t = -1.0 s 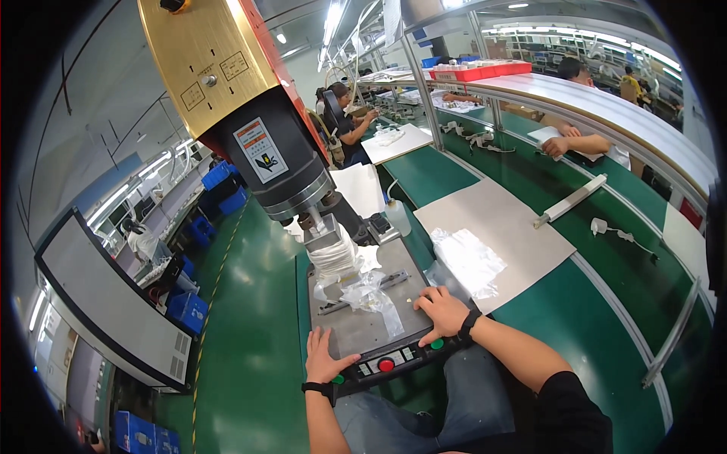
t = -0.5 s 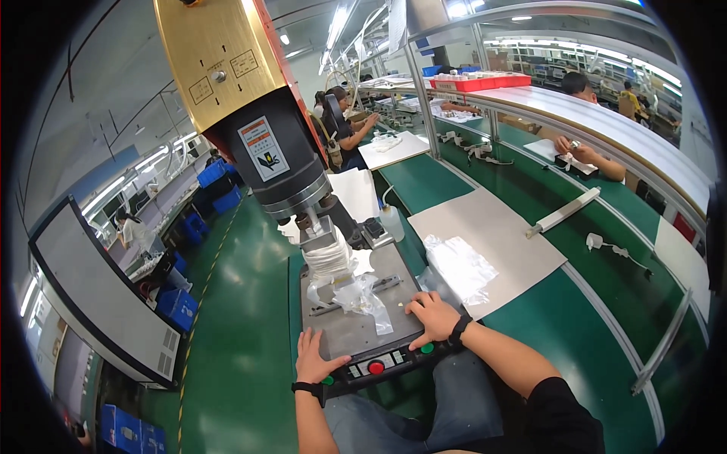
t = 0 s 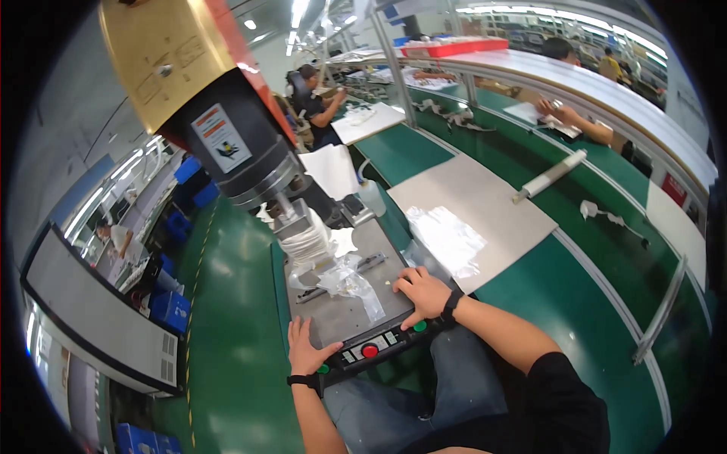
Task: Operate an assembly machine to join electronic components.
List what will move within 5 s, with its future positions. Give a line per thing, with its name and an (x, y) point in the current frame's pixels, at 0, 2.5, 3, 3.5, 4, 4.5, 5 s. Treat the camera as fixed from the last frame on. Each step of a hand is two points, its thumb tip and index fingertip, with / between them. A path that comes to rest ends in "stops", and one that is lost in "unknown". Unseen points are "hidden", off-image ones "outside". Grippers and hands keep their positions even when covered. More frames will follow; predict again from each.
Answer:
white power adapter with cable: (588, 209) (588, 209) (588, 209) (588, 209) (616, 217) (384, 287) (340, 272)
left hand: (340, 348)/(308, 321) (332, 348)/(307, 319) (326, 347)/(305, 320) (336, 346)/(309, 320) (344, 346)/(312, 321) (354, 317)/(338, 293) (351, 352)/(337, 331)

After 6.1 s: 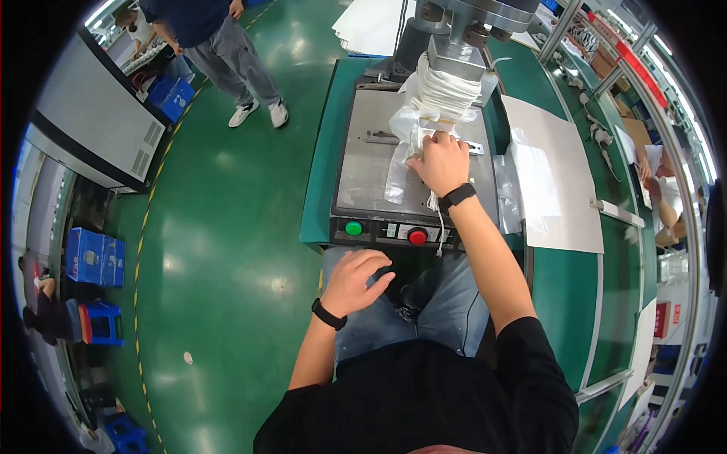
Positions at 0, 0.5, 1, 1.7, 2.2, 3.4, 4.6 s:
white power adapter with cable: (427, 137) (431, 141) (431, 141) (431, 141) (431, 141) (386, 183) (316, 214)
white power adapter with cable: hidden (632, 253) (632, 253) (624, 260) (621, 262) (438, 136) (431, 141)
left hand: (389, 275)/(387, 264) (372, 257)/(370, 247) (359, 238)/(357, 231) (432, 268)/(440, 265) (395, 271)/(398, 271) (374, 211)/(394, 210) (338, 222)/(354, 225)
right hand: (416, 157)/(431, 145) (433, 171)/(447, 161) (471, 239)/(469, 247) (643, 267)/(636, 269) (616, 265)/(619, 269) (441, 146)/(443, 151) (476, 234)/(475, 247)

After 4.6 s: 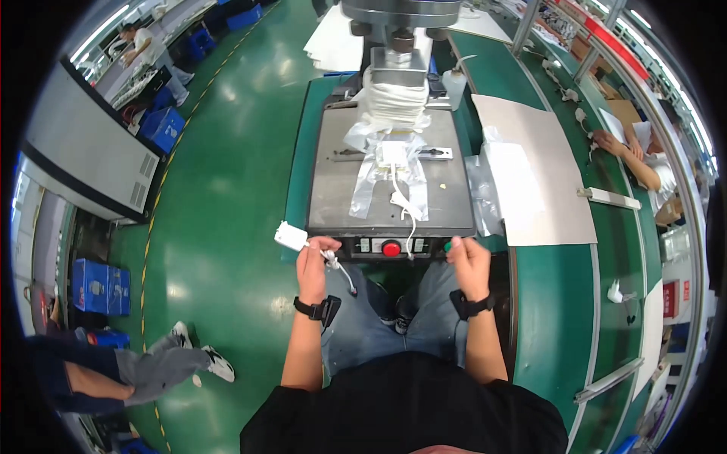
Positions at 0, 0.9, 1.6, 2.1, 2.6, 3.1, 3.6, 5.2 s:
white power adapter with cable: (291, 236) (343, 272) (327, 190) (315, 268) (272, 317) (278, 312) (280, 285) (296, 267)
white power adapter with cable: (393, 153) (393, 153) (394, 154) (313, 214) (279, 309) (288, 298) (289, 270) hidden
white power adapter with cable: (615, 293) (615, 293) (636, 284) (578, 225) (401, 143) (396, 147) (392, 152) (392, 152)
left hand: (313, 242)/(330, 243) (371, 235)/(396, 252) (371, 170)/(389, 172) (366, 235)/(383, 216) (313, 282)/(325, 286) (317, 280)/(329, 285) (323, 244)/(332, 244) (343, 228)/(350, 230)
right hand: (452, 240)/(453, 254) (632, 252)/(630, 255) (637, 287)/(633, 279) (569, 239)/(561, 222) (395, 157)/(403, 157) (383, 175)/(393, 149) (449, 210)/(454, 220) (437, 308)/(440, 275)

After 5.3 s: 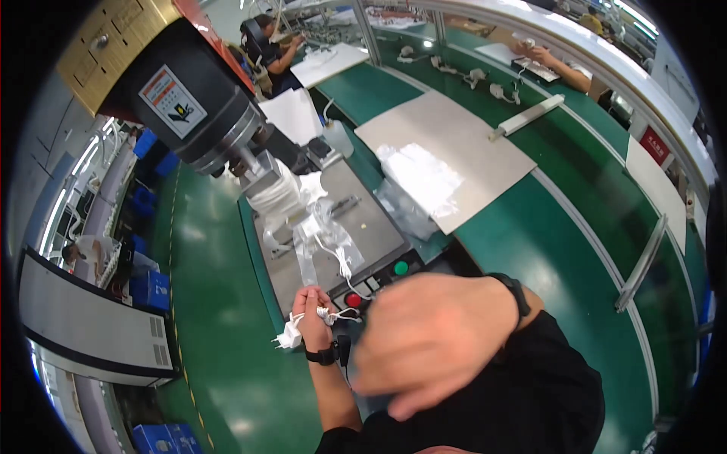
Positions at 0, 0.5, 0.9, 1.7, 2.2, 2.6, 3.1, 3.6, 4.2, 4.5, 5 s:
white power adapter with cable: (289, 337) (287, 301) (290, 306) (284, 306) (287, 307) (286, 308) (293, 294) hidden hidden hidden hidden
white power adapter with cable: (309, 227) (309, 227) (309, 227) (309, 227) (309, 227) (309, 227) (309, 227) (277, 275) (303, 401) (291, 375) (283, 362)
white power adapter with cable: hidden (516, 82) (516, 82) (516, 82) (516, 82) (561, 160) (567, 115) (343, 242) (316, 220) (310, 225) (311, 224)
left hand: (307, 290)/(314, 289) (303, 255)/(310, 257) (302, 259)/(309, 259) (293, 261)/(301, 261) (300, 261)/(307, 261) (297, 259)/(304, 260) (313, 246)/(317, 242) (305, 296)/(311, 276) (318, 372)/(325, 369) (310, 344)/(317, 341) (298, 327)/(305, 324)
right hand: (397, 388)/(373, 359) (514, 393)/(491, 378) (510, 388)/(494, 366) (487, 406)/(461, 377) (565, 223)/(507, 211) (576, 158)/(571, 146) (569, 133)/(569, 127) (362, 238)/(368, 247) (321, 237)/(321, 219) (324, 241)/(317, 220) (325, 247)/(317, 225)

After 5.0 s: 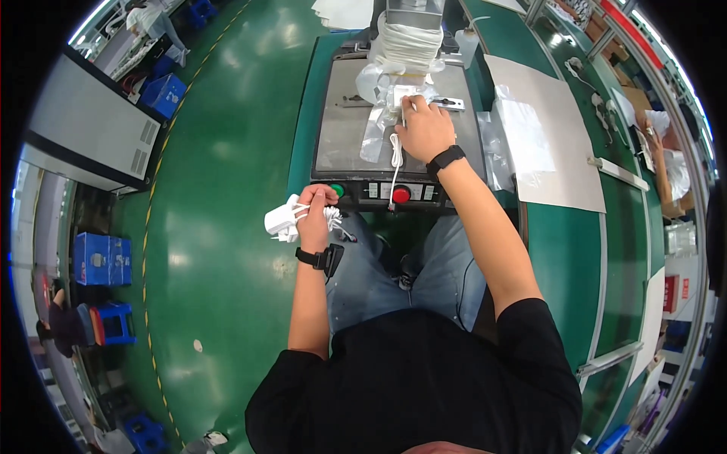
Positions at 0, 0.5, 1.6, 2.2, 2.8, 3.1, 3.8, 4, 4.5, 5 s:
white power adapter with cable: (279, 219) (282, 221) (283, 219) (281, 220) (308, 169) (332, 140) (301, 190) (263, 261) (269, 292) (278, 252)
white power adapter with cable: (404, 96) (404, 96) (404, 100) (404, 100) (404, 100) (404, 100) (350, 152) (260, 219) (266, 264) (275, 217)
white power adapter with cable: hidden hidden (621, 234) (621, 234) (613, 238) (656, 231) (489, 155) (432, 106) (418, 100) (405, 97)
left hand: (319, 189)/(329, 190) (322, 192)/(331, 194) (325, 196)/(333, 198) (318, 191)/(324, 192) (364, 156)/(369, 150) (388, 139)/(388, 132) (351, 178)/(367, 157) (308, 228)/(316, 201) (309, 254)/(312, 250) (324, 209)/(327, 206)
right hand: (402, 128)/(407, 102) (401, 128)/(406, 100) (449, 196)/(453, 202) (478, 193)/(488, 181) (609, 235)/(618, 228) (652, 228)/(658, 222) (494, 156)/(491, 138) (421, 105)/(430, 102) (417, 104)/(426, 95) (398, 125)/(406, 103)

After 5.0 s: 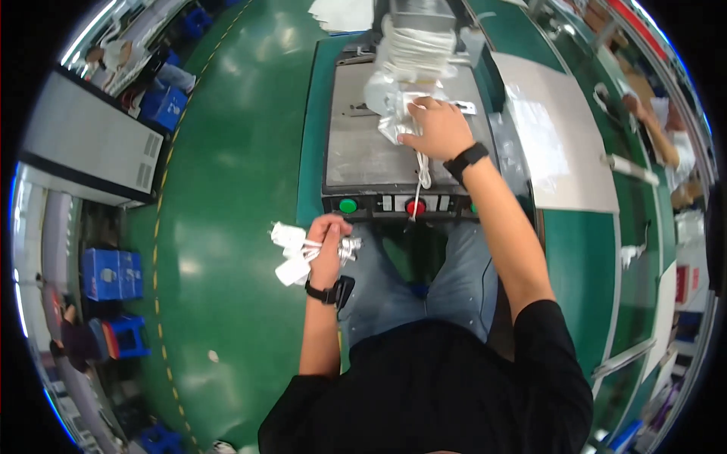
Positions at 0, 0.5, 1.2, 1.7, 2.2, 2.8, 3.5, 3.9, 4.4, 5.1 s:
white power adapter with cable: (292, 271) (294, 254) (293, 253) (289, 254) hidden hidden hidden hidden hidden hidden
white power adapter with cable: (287, 236) (291, 216) (292, 215) (291, 216) hidden hidden hidden hidden hidden hidden
white power adapter with cable: (415, 103) (413, 109) (413, 109) (413, 109) (412, 112) (410, 115) (297, 255) (292, 264) (305, 209) (303, 209)
white power adapter with cable: (628, 255) (628, 255) (628, 255) (628, 255) (628, 255) (673, 274) (415, 100) (413, 105) stops
left hand: (337, 225)/(340, 221) (339, 207)/(343, 203) (339, 207)/(343, 203) (338, 210)/(341, 206) (402, 158)/(401, 145) (408, 144)/(428, 140) (330, 264)/(341, 259) (325, 267)/(334, 265) (335, 210)/(345, 208) (335, 209)/(343, 207)
right hand: (409, 134)/(416, 110) (464, 211)/(469, 217) (462, 210)/(468, 215) (454, 211)/(460, 212) (651, 254)/(650, 240) (662, 275)/(665, 261) (414, 115)/(423, 111) (410, 131)/(417, 103) (467, 180)/(468, 187) (455, 216)/(460, 219)

